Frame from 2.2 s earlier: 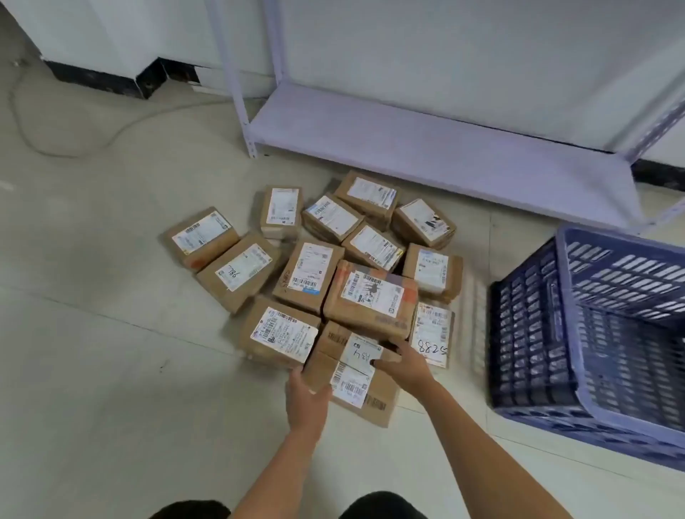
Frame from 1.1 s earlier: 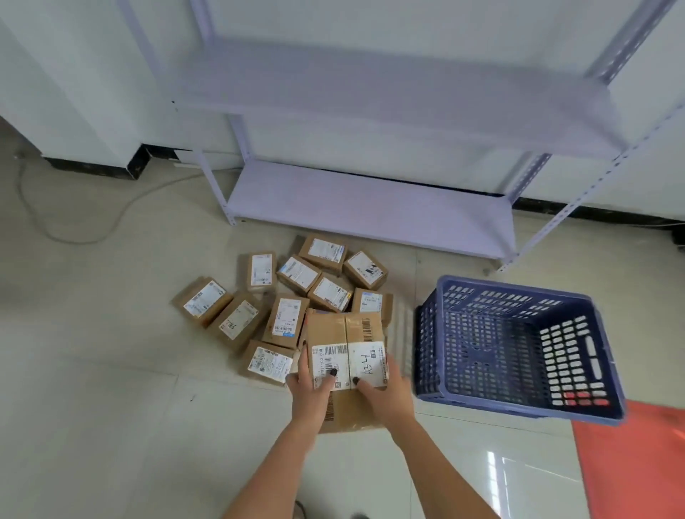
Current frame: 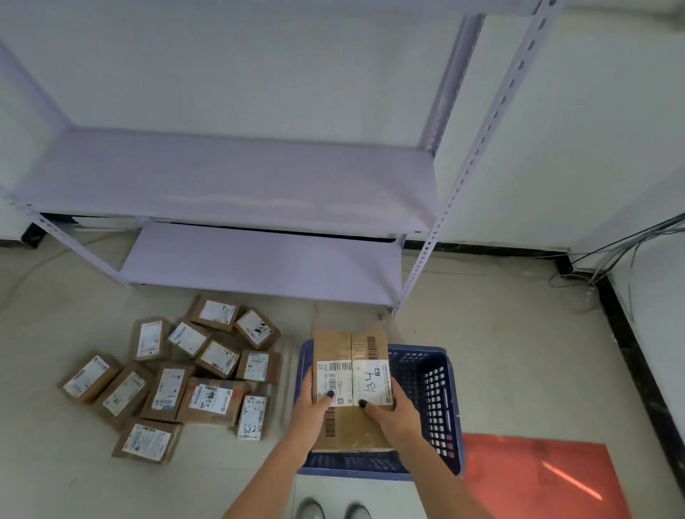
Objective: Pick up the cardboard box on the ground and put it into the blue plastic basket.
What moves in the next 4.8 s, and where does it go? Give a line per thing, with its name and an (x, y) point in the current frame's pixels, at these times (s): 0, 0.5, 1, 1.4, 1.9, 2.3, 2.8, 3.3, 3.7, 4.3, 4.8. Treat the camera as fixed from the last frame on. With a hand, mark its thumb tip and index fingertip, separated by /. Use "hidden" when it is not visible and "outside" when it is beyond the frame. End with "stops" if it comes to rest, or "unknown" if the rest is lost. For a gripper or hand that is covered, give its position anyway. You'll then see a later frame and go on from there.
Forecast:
cardboard box marked 134: (352, 388) (336, 399) (331, 389) stops
cardboard box with orange patterned tape: (211, 401) (211, 401) (211, 401) (211, 401) (211, 401) (211, 401) (211, 401) (211, 401) (210, 403) (208, 406) (164, 405)
left hand: (332, 396)/(315, 365) (321, 401)/(310, 386) (319, 395)/(309, 377) (322, 400)/(316, 383) (291, 397)/(287, 374) (189, 437)/(191, 415) (73, 465)/(85, 430) (155, 441)/(156, 421) (201, 416)/(184, 420) (207, 408)/(174, 420) (155, 415)/(130, 390)
right hand: (361, 405)/(379, 378) (340, 403)/(358, 389) (337, 396)/(352, 380) (338, 403)/(356, 390) (313, 400)/(327, 373) (226, 431)/(245, 384) (120, 440)/(142, 395) (178, 425)/(186, 393) (212, 404)/(224, 383) (211, 395)/(220, 379) (154, 421)/(185, 404)

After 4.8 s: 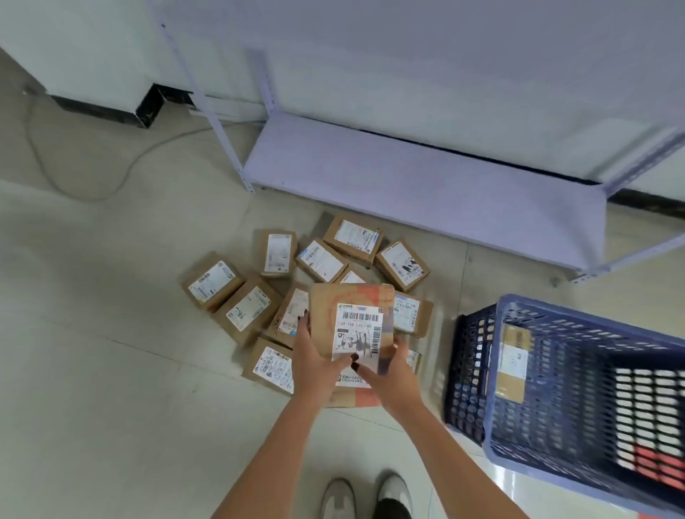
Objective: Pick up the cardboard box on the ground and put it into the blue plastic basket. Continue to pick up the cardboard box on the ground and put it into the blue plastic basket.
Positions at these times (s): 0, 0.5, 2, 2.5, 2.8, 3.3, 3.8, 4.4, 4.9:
cardboard box with orange patterned tape: (352, 342) (407, 373) (525, 368) (521, 360) stops
cardboard box with blue-cornered label: (292, 315) (292, 315) (292, 315) (292, 315) (292, 315) (292, 315) (292, 315) (300, 315) (281, 296)
left hand: (355, 356)/(314, 315) (393, 383)/(347, 305) (522, 373)/(497, 345) (518, 367)/(511, 339) (561, 383)/(535, 358) (433, 403)/(413, 364) (260, 337)/(257, 306) (288, 320)/(285, 306) (266, 314)/(256, 286)
right hand: (352, 364)/(382, 349) (417, 425)/(460, 373) (534, 384)/(550, 367) (531, 380)/(549, 364) (568, 384)/(576, 349) (455, 383)/(463, 339) (273, 333)/(307, 314) (292, 331)/(321, 321) (270, 320)/(313, 298)

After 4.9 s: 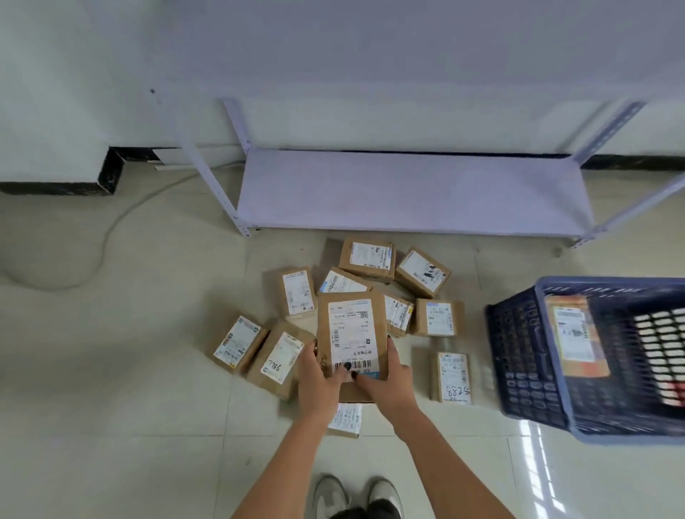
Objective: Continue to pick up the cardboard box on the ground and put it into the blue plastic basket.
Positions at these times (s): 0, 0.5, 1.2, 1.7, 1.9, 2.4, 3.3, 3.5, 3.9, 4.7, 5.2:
cardboard box with blue-cornered label: (352, 342) (567, 370) hidden outside outside outside (593, 345) (584, 337) (587, 332) (599, 328) (599, 328)
left hand: (344, 367)/(321, 339) (551, 455)/(449, 350) unknown
right hand: (354, 372)/(384, 335) outside/(679, 346) unknown

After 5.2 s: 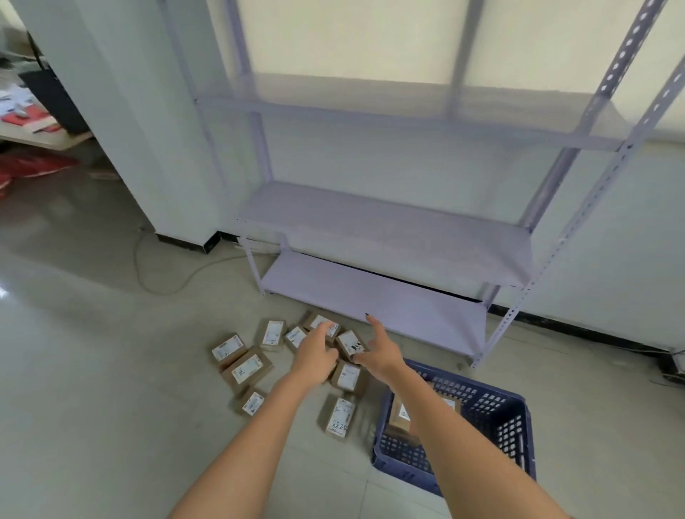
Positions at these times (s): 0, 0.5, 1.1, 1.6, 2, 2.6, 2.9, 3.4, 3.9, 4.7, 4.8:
cardboard box with long white label: (322, 324) (322, 324) (322, 324) (322, 324) (322, 324) (323, 327) (314, 322) (304, 319) (374, 363) (479, 395) (482, 399)
left hand: (331, 346)/(333, 319) (243, 355)/(246, 335) (264, 330)/(271, 316) (266, 389)/(271, 377) (296, 364)/(297, 353) (325, 337)/(321, 335) (319, 331)/(309, 328) (291, 333)/(288, 311) (363, 370)/(355, 341) (471, 402)/(455, 372) (475, 405)/(457, 376)
right hand: (352, 356)/(366, 314) (290, 354)/(310, 322) (289, 341)/(308, 324) (279, 391)/(293, 376) (304, 363)/(316, 354) (327, 322)/(332, 322) (321, 319)/(326, 320) (306, 328)/(312, 329) (374, 371)/(402, 370) (485, 410)/(500, 398) (488, 414)/(503, 402)

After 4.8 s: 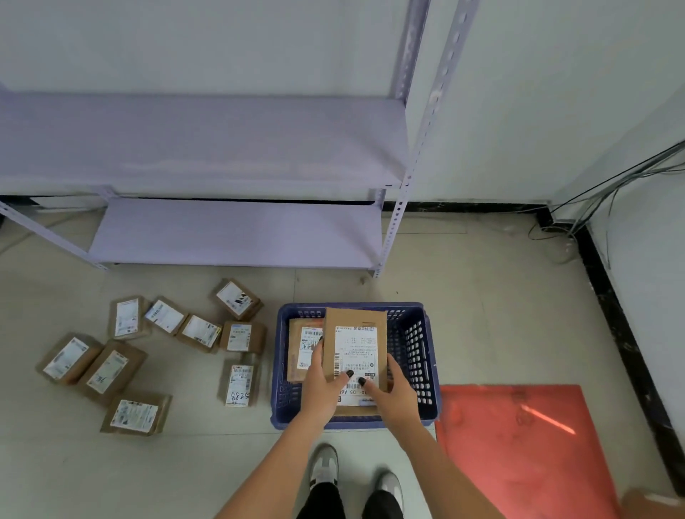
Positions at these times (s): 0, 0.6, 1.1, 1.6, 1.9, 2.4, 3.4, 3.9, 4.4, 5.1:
cardboard box with long white label: (355, 361) (366, 351) (350, 344) stops
cardboard box with large printed label: (136, 414) (136, 414) (136, 414) (136, 414) (136, 414) (136, 414) (136, 414) (135, 417) (116, 413) (119, 393)
left hand: (347, 374)/(324, 338) (363, 357)/(344, 336) (350, 357)/(341, 336) (342, 346)/(333, 324) (314, 343)/(303, 322) (202, 459)/(179, 421) (68, 449)/(61, 431) (124, 424)/(113, 429) (111, 421)/(96, 414) (107, 404)/(89, 372)
right hand: (363, 382)/(382, 353) (371, 366)/(384, 345) (357, 359)/(367, 339) (352, 351)/(363, 328) (327, 351)/(347, 323) (244, 445)/(269, 386) (61, 435)/(92, 400) (125, 411)/(134, 385) (108, 415)/(128, 388) (118, 408)/(159, 372)

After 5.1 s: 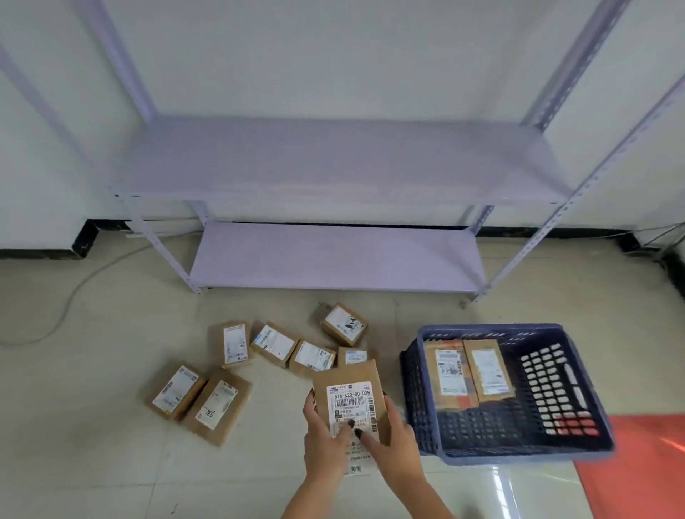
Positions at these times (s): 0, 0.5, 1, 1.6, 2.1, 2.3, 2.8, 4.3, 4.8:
cardboard box with large printed label: (351, 415) (561, 392) (594, 371) (513, 373) (510, 363) (521, 355) (571, 355) hidden hidden
left hand: (345, 427)/(312, 392) (559, 397)/(517, 362) (588, 380)/(559, 349) (515, 392)/(504, 364) (518, 372)/(505, 351) (524, 362)/(511, 346) (506, 382)/(489, 364) (344, 376)/(340, 365) (347, 368)/(335, 349)
right hand: (360, 431)/(384, 392) (572, 407)/(577, 377) (599, 384)/(601, 366) (517, 385)/(522, 368) (518, 370)/(517, 361) (517, 363)/(519, 351) (532, 389)/(518, 349) (358, 375)/(370, 355) (362, 370)/(379, 362)

